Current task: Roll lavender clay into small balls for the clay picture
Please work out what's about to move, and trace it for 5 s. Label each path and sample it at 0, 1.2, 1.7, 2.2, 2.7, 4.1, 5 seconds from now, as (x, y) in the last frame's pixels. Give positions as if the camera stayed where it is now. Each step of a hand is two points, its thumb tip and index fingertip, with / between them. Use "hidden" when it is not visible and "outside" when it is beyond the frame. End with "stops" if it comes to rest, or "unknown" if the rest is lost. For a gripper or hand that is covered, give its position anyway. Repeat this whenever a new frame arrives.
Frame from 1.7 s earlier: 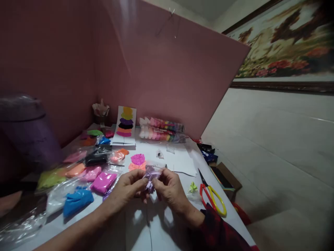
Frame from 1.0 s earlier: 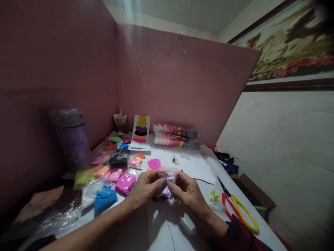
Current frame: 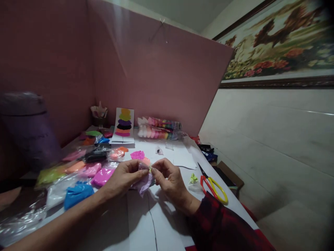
clear bag of lavender clay: (144, 179) (140, 185) (140, 185) (140, 187) (140, 188) (142, 181) (144, 172)
left hand: (151, 171)/(148, 172) (150, 172)/(144, 180) (150, 175)/(143, 180) (148, 174)/(141, 181) (147, 176)/(141, 183) (144, 167)/(143, 164) (147, 174)/(140, 188)
right hand: (151, 170)/(152, 172) (152, 169)/(155, 179) (151, 171)/(154, 180) (150, 176)/(153, 182) (151, 180)/(151, 183) (151, 174)/(153, 182) (158, 174)/(158, 178)

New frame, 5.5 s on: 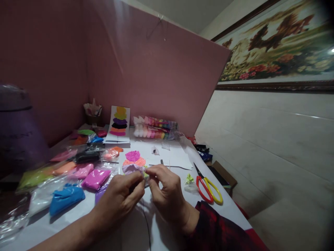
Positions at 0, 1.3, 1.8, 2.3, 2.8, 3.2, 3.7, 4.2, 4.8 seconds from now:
clear bag of lavender clay: (137, 173) (139, 184) (137, 184) (137, 186) (139, 187) (139, 189) (138, 188) (139, 188) (136, 186)
left hand: (144, 181)/(137, 196) (145, 175)/(144, 177) (144, 173)/(143, 178) (146, 174)/(145, 179) (146, 176)/(144, 183) (146, 175)/(144, 184) (144, 175)/(146, 177) (145, 174)/(147, 175) (142, 172)/(143, 176)
right hand: (152, 178)/(142, 173) (147, 172)/(147, 174) (146, 171)/(148, 174) (144, 175)/(144, 174) (146, 173)/(148, 173) (145, 175)/(145, 175) (145, 177)/(146, 173) (144, 175)/(145, 174) (141, 182)/(149, 179)

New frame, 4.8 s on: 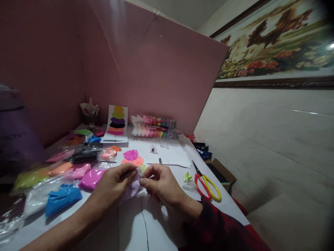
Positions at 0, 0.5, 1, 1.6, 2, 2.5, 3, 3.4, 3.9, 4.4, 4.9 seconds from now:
left hand: (139, 171)/(140, 175) (140, 171)/(140, 176) (140, 173)/(139, 178) (141, 175)/(143, 180) (142, 175)/(142, 181) (142, 175)/(142, 179) (142, 176)/(142, 182) (141, 172)/(139, 180) (141, 173)/(138, 179) (139, 174)/(136, 179) (139, 175)/(135, 181)
right hand: (138, 181)/(146, 178) (138, 178)/(146, 176) (138, 176)/(144, 174) (141, 176)/(144, 175) (141, 178)/(146, 175) (140, 179)/(145, 175) (140, 180)/(142, 177) (146, 166)/(147, 173) (139, 178)/(144, 175) stops

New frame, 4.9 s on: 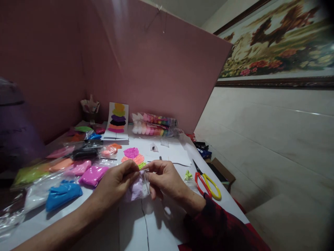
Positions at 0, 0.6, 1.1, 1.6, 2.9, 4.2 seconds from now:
clear bag of lavender clay: (138, 188) (138, 188) (137, 188) (137, 189) (142, 179) (141, 178)
left hand: (140, 172)/(136, 178) (140, 172)/(136, 179) (138, 174)/(137, 179) (139, 173)/(138, 180) (136, 172)/(139, 175) (134, 175)/(141, 170)
right hand: (142, 174)/(141, 173) (140, 173)/(143, 174) (140, 174)/(143, 177) (141, 174)/(143, 177) (145, 166)/(150, 171) (145, 180)/(149, 185)

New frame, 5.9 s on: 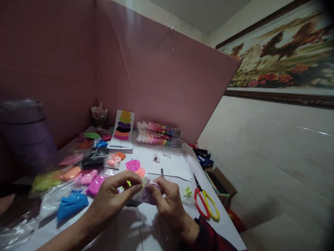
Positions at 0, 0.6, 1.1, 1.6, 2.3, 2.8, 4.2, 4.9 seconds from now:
clear bag of lavender clay: (147, 193) (147, 192) (147, 194) (146, 192) (145, 188) (148, 183) stops
left hand: (140, 185)/(143, 187) (138, 187)/(144, 182) (139, 189)/(145, 188) (144, 185)/(142, 188) (142, 181)/(147, 184) (144, 184)/(139, 189) (143, 185)/(132, 193) (145, 183)/(138, 187)
right hand: (149, 187)/(149, 195) (150, 188)/(150, 195) (150, 190)/(149, 195) (148, 193)/(145, 192) (151, 189)/(145, 185) (154, 189)/(147, 184) (153, 189)/(147, 185) (158, 185)/(148, 182)

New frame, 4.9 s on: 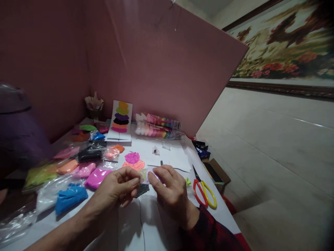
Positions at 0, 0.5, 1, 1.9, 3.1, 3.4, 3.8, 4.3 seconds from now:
left hand: (144, 177)/(137, 181) (143, 175)/(135, 182) (146, 176)/(141, 178) (148, 181)/(139, 189) (146, 179)/(133, 184) stops

